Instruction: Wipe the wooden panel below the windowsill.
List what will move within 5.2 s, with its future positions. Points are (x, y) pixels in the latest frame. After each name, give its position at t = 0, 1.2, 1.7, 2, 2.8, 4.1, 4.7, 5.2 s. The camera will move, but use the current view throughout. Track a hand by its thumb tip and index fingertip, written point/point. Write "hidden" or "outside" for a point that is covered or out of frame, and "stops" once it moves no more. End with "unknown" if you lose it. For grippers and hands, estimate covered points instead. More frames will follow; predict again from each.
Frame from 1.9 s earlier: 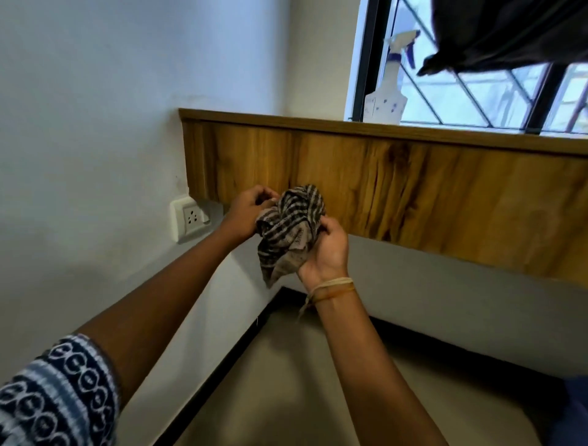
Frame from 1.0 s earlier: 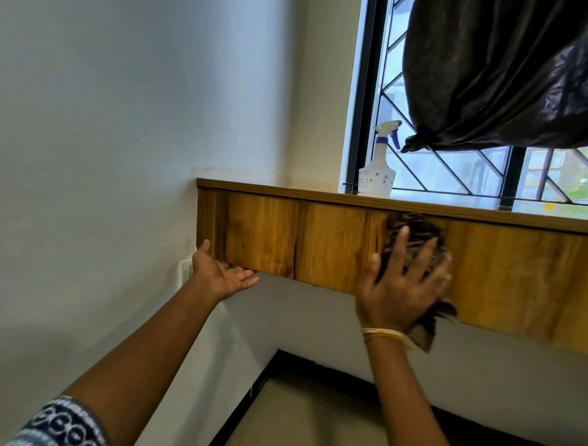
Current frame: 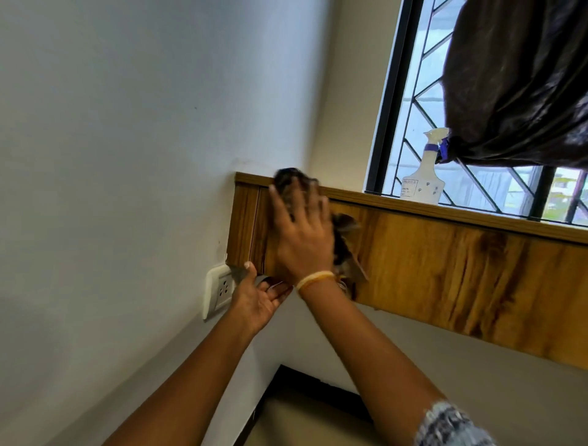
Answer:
dark checkered rag: (308, 211) (268, 258) (269, 267) (320, 193) (283, 185) (555, 265) outside outside
left hand: (252, 262)/(272, 265) (256, 270)/(269, 262) (259, 277)/(271, 265) (255, 271)/(271, 269) (272, 249)/(245, 226) (459, 230)/(456, 208) (573, 270)/(562, 224) outside
right hand: (281, 225)/(271, 186) (256, 277)/(237, 259) (263, 285)/(243, 265) (309, 217)/(293, 188) (278, 196)/(269, 170) (525, 281)/(528, 238) outside outside

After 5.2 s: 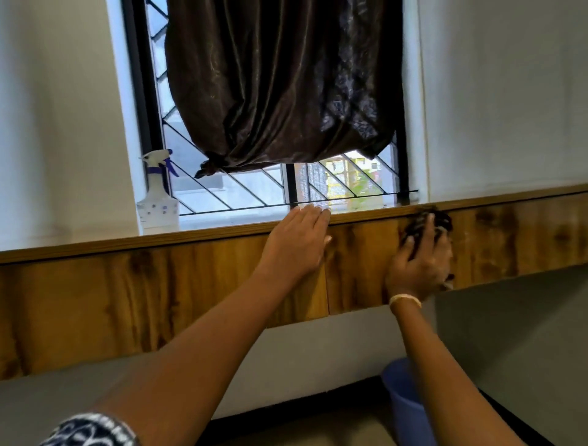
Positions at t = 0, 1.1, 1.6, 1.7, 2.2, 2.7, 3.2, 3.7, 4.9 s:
dark checkered rag: (428, 237) (428, 240) (507, 242) (484, 239) (482, 221) outside outside outside (566, 202)
left hand: (326, 234)/(323, 208) (410, 211)/(409, 205) (409, 208)/(412, 200) (406, 209)/(410, 204) (418, 208)/(421, 186) (522, 204)/(524, 198) (532, 195)/(527, 190) (530, 200)/(530, 196) (418, 279)/(424, 255)
right hand: (415, 237)/(437, 218) (411, 253)/(427, 227) (491, 240)/(515, 228) (469, 236)/(496, 222) (470, 226)/(489, 206) outside outside outside (555, 206)/(577, 192)

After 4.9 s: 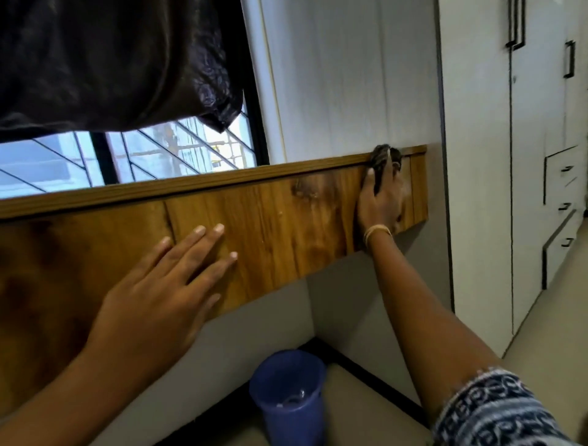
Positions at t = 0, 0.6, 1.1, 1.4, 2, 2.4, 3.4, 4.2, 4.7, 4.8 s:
dark checkered rag: (384, 167) (324, 206) outside outside outside (134, 221) (2, 293) hidden hidden hidden
left hand: (213, 290)/(225, 251) outside outside outside outside outside outside unknown
right hand: (374, 172)/(392, 155) (304, 209)/(324, 185) outside outside outside (94, 233)/(132, 189) outside unknown

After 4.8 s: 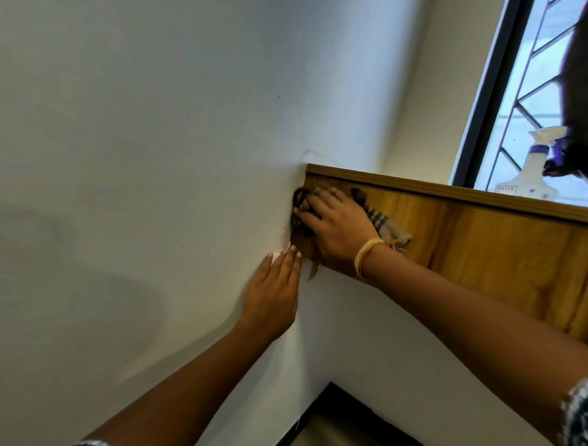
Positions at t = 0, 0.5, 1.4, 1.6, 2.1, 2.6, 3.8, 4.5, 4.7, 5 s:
dark checkered rag: (329, 213) (331, 195) (419, 197) (493, 235) (394, 283) (410, 222) outside outside (549, 217) (479, 224)
left hand: (298, 285)/(295, 248) (287, 297)/(290, 264) (374, 268)/(368, 227) (405, 284)/(398, 237) (381, 293)/(363, 268) (385, 192)/(384, 191) outside (546, 208)/(531, 213) (532, 221)/(495, 213) (522, 225)/(487, 215)
right hand: (312, 225)/(302, 202) (323, 223)/(311, 198) (414, 213)/(394, 188) (481, 249)/(464, 216) (398, 298)/(384, 266) (417, 200)/(374, 197) outside (587, 199)/(571, 200) (526, 204)/(513, 204) (470, 213)/(457, 219)

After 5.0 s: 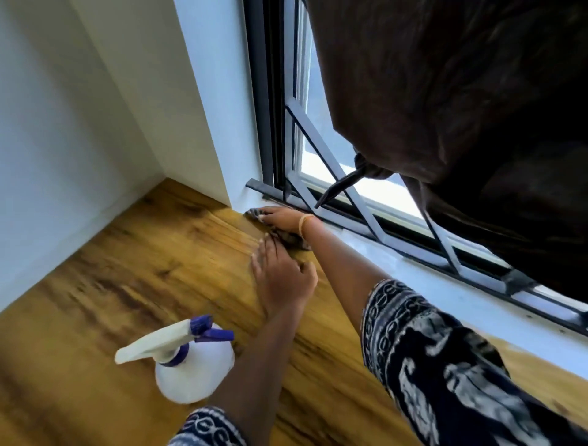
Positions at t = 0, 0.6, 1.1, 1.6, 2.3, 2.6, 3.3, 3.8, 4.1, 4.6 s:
dark checkered rag: (278, 228) (270, 229) (417, 299) (392, 293) (550, 374) outside outside outside outside (442, 341)
left hand: (304, 261)/(272, 236) (292, 261)/(273, 238) (297, 260)/(282, 239) (320, 263)/(302, 245) (519, 368)/(502, 338) outside outside outside outside (320, 444)/(306, 388)
right hand: (259, 222)/(256, 217) (255, 221)/(250, 216) (385, 291)/(380, 287) (370, 276)/(371, 289) (550, 354)/(536, 358) outside outside outside outside (407, 347)/(421, 317)

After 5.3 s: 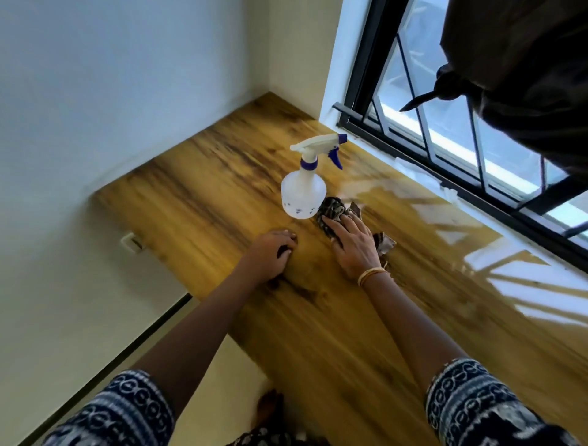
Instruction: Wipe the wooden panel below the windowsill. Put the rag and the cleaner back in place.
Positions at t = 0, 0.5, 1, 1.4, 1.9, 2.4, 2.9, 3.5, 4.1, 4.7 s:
dark checkered rag: (342, 219) (285, 318) (272, 393) (294, 439) outside outside outside outside outside outside
left hand: (285, 253)/(292, 245) (241, 352)/(249, 330) (246, 396)/(241, 396) (283, 410)/(291, 402) (272, 441)/(267, 430) outside outside outside outside outside
right hand: (333, 238)/(326, 217) (285, 348)/(272, 321) (288, 410)/(270, 391) (310, 411)/(272, 420) outside outside outside outside outside outside

